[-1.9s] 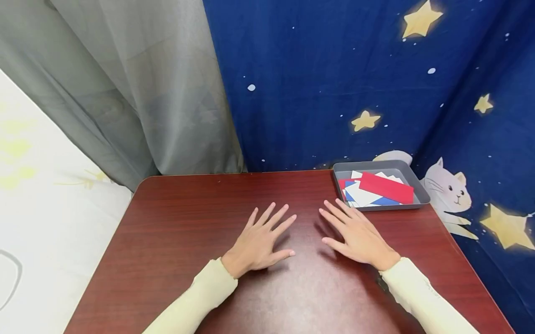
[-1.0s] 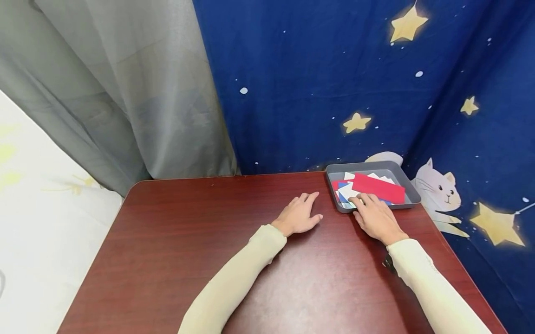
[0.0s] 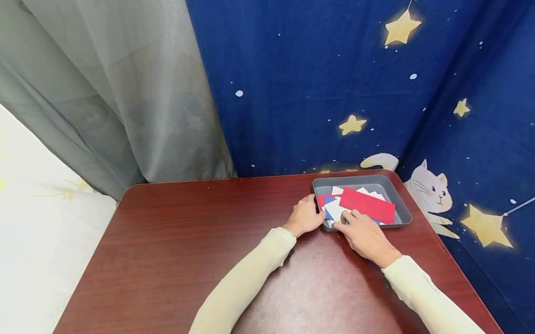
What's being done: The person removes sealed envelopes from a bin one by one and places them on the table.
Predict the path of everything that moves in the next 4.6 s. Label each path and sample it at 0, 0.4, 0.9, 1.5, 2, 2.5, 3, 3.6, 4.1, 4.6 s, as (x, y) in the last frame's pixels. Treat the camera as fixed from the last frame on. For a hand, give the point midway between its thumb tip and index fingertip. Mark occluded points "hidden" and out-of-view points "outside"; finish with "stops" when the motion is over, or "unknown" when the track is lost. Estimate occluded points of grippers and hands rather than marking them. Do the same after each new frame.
gray plastic bin: (361, 201) (352, 212) (328, 223) (297, 244) (290, 262) (288, 271) stops
red envelope: (367, 205) (367, 205) (367, 205) (367, 205) (367, 205) (367, 205) (367, 205) (293, 274) (291, 272) (291, 261)
left hand: (315, 204) (304, 214) (277, 225) (243, 250) (232, 267) (230, 276) (230, 270) stops
right hand: (334, 231) (324, 242) (319, 257) (311, 278) (305, 302) (301, 323) (297, 286) (291, 283) (289, 280) (289, 272)

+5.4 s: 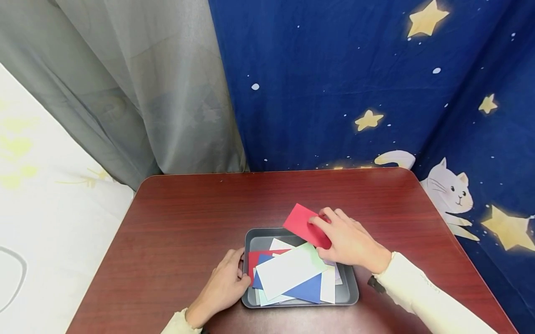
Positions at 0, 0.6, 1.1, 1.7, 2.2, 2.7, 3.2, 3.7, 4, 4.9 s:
red envelope: (313, 230) (328, 211) (337, 205) (345, 204) stops
right hand: (309, 238) (321, 218) (330, 207) (337, 203) (336, 204) (334, 204) (335, 204) (329, 207) (318, 217) (291, 272)

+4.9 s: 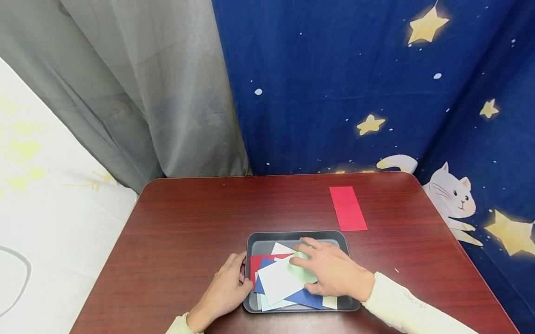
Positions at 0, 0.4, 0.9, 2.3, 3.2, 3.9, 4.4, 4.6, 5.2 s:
pale green envelope: (293, 275) (293, 275) (293, 274) (297, 266) (306, 241) (319, 221) (332, 210) (339, 207) (360, 201)
right hand: (293, 275) (293, 282) (293, 283) (294, 274) (303, 252) (318, 231) (331, 220) (337, 217) (356, 209)

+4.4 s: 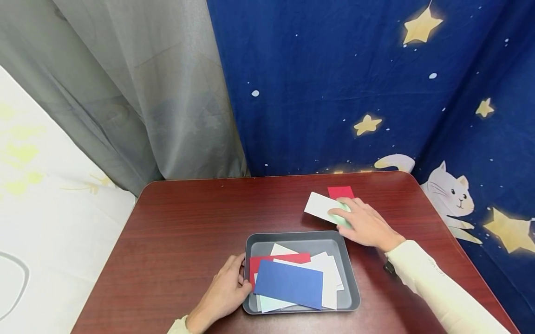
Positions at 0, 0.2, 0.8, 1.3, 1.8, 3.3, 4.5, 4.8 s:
pale green envelope: (331, 211) (337, 208) (359, 201) (372, 200) (379, 203) stops
right hand: (330, 221) (336, 218) (355, 209) (366, 206) (370, 205) (364, 204) (308, 234) (296, 253)

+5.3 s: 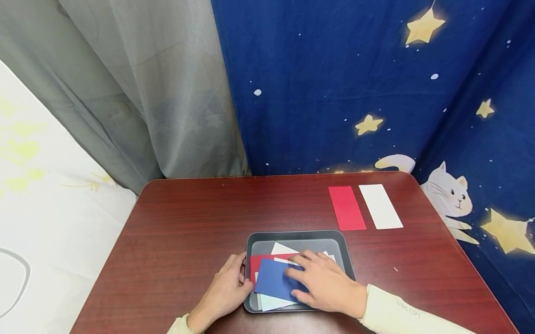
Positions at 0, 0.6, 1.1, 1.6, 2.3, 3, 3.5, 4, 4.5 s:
dark blue envelope: (289, 283) (290, 283) (292, 280) (292, 277) (294, 261) (306, 238) (318, 222) (334, 211) (355, 204)
right hand: (284, 283) (284, 291) (286, 287) (285, 284) (288, 269) (300, 246) (313, 229) (330, 217) (351, 209)

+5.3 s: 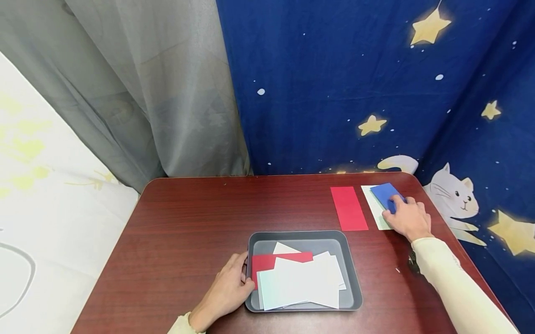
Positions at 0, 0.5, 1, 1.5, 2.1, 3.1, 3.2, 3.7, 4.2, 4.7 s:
dark blue envelope: (392, 202) (411, 206) (415, 207) stops
right hand: (386, 205) (402, 206) (405, 207) (392, 205) (355, 207) (300, 257) (296, 265) (292, 293) stops

